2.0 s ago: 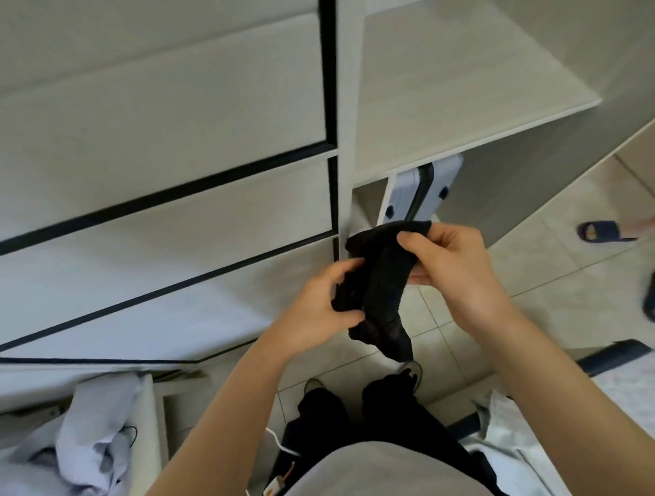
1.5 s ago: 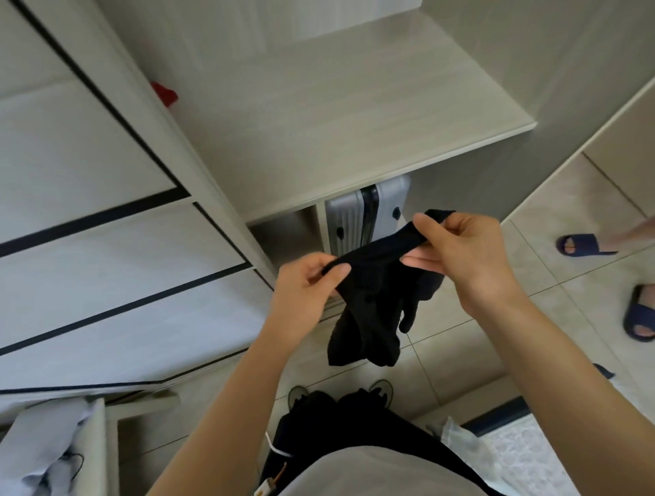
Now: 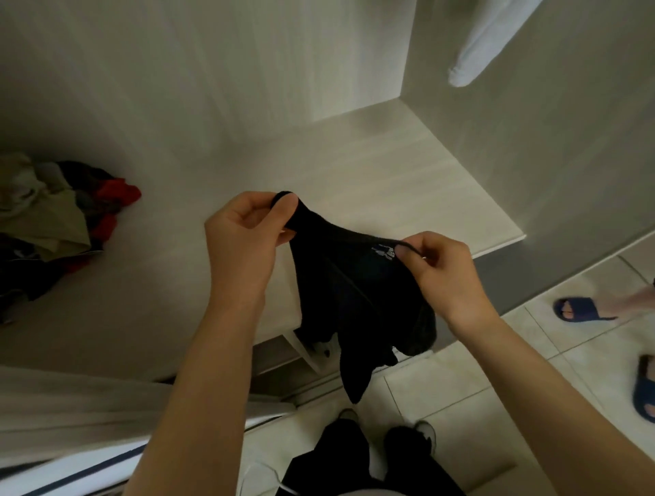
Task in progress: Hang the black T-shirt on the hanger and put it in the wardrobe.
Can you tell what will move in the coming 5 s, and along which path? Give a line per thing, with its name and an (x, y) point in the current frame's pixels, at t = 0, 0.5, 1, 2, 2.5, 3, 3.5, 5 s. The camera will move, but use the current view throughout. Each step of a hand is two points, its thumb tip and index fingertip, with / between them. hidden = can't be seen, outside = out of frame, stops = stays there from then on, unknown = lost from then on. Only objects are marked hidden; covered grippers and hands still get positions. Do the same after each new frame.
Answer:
black T-shirt with pink print: (360, 297) (440, 298) (481, 296) (470, 197) outside outside hidden hidden
left hand: (290, 199)/(290, 198) (392, 259)/(373, 256) (362, 289)/(372, 277) (281, 19)/(288, 57) outside unknown
right hand: (397, 248)/(395, 256) (448, 207)/(450, 217) (498, 206)/(488, 208) outside outside unknown

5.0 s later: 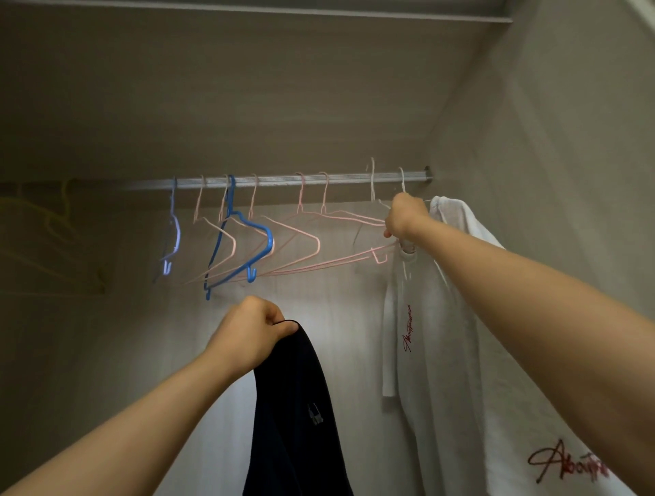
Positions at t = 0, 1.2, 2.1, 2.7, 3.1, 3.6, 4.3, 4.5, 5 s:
black T-shirt with pink print: (295, 430) outside hidden hidden hidden hidden hidden hidden hidden
white wire hanger: (381, 215) (467, 302) hidden hidden hidden hidden hidden hidden hidden
left hand: (295, 321)/(281, 340) (289, 379)/(278, 411) unknown
right hand: (389, 231)/(393, 220) (479, 345)/(477, 327) outside unknown

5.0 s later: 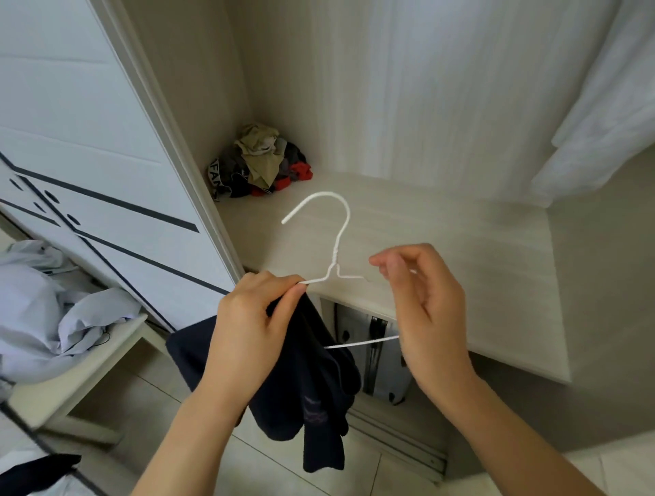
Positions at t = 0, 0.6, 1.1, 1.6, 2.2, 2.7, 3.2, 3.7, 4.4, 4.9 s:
black T-shirt with pink print: (297, 378) (280, 389) (288, 384) (301, 376) (312, 379) (341, 383) (321, 386) (326, 377) (350, 350) (396, 249)
white wire hanger: (333, 302) (320, 300) (293, 307) (282, 300) (306, 307) (354, 315) (342, 301) (333, 299) (373, 224) (397, 41)
left hand: (302, 286)/(310, 278) (285, 278)/(293, 275) (259, 288)/(267, 282) (246, 291)/(258, 292) (275, 299)/(281, 295) (282, 311)/(287, 303) (269, 299)/(277, 296) (267, 306)/(266, 296) (287, 212)/(292, 207) (339, 30)/(346, 16)
right hand: (389, 259)/(375, 263) (313, 393)/(310, 388) (404, 394)/(393, 391) (426, 377)/(418, 361) (431, 335)/(426, 333) (413, 328)/(404, 317) (408, 338)/(398, 336) (418, 314)/(415, 327) (444, 261)/(426, 273) (467, 91)/(438, 92)

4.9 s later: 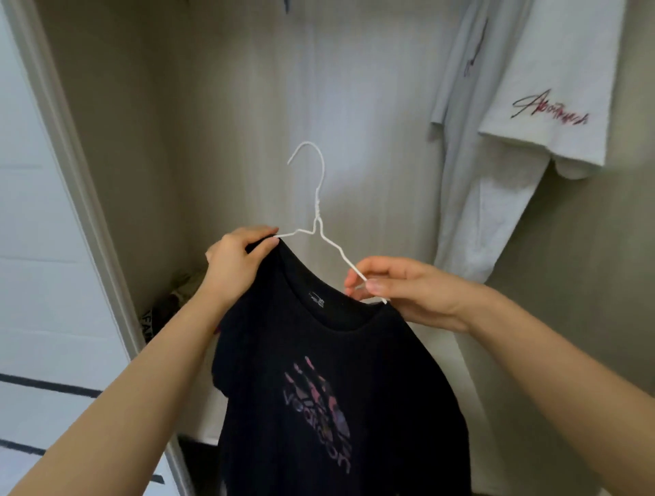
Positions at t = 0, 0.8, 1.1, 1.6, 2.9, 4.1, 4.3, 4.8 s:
black T-shirt with pink print: (338, 399) (329, 271) (364, 211) (446, 146) (465, 77) (467, 87) (465, 87) (447, 66)
white wire hanger: (315, 251) (346, 43) outside outside outside outside outside outside
left hand: (275, 237)/(278, 227) (378, 134)/(384, 132) (401, 25)/(407, 48) outside outside outside outside outside
right hand: (362, 288)/(346, 288) (355, 98)/(353, 107) outside/(387, 43) outside outside outside outside outside

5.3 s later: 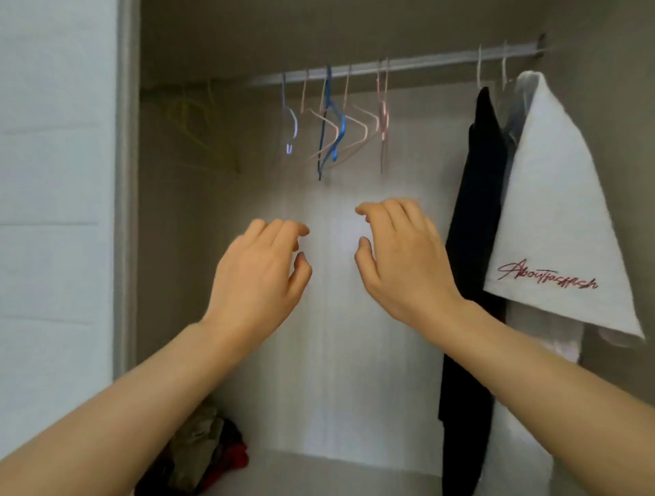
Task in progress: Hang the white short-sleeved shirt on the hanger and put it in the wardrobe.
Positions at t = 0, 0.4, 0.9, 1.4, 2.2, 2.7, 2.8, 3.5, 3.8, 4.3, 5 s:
left hand: (298, 255)/(301, 236) (73, 446)/(85, 424) outside unknown
right hand: (367, 239)/(363, 214) (177, 414)/(174, 381) outside outside outside outside outside outside outside outside outside

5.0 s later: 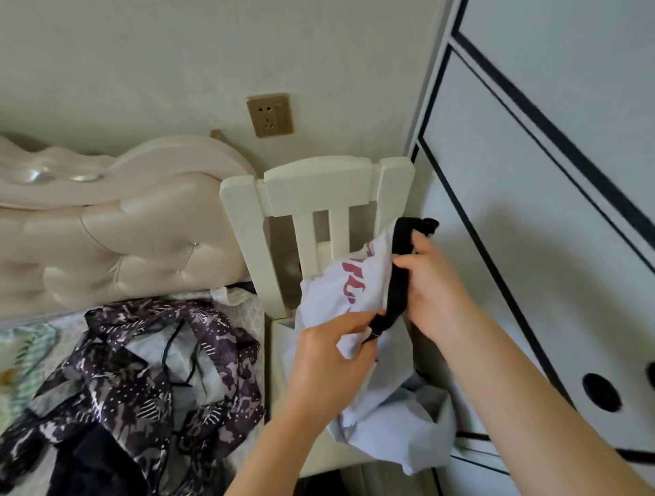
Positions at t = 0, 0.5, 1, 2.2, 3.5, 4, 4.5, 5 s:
white short-sleeved shirt with black collar and red letters: (353, 291) (589, 371) outside outside hidden hidden hidden hidden
left hand: (366, 339)/(381, 323) (540, 170)/(569, 107) outside outside unknown
right hand: (387, 264)/(385, 228) outside unknown

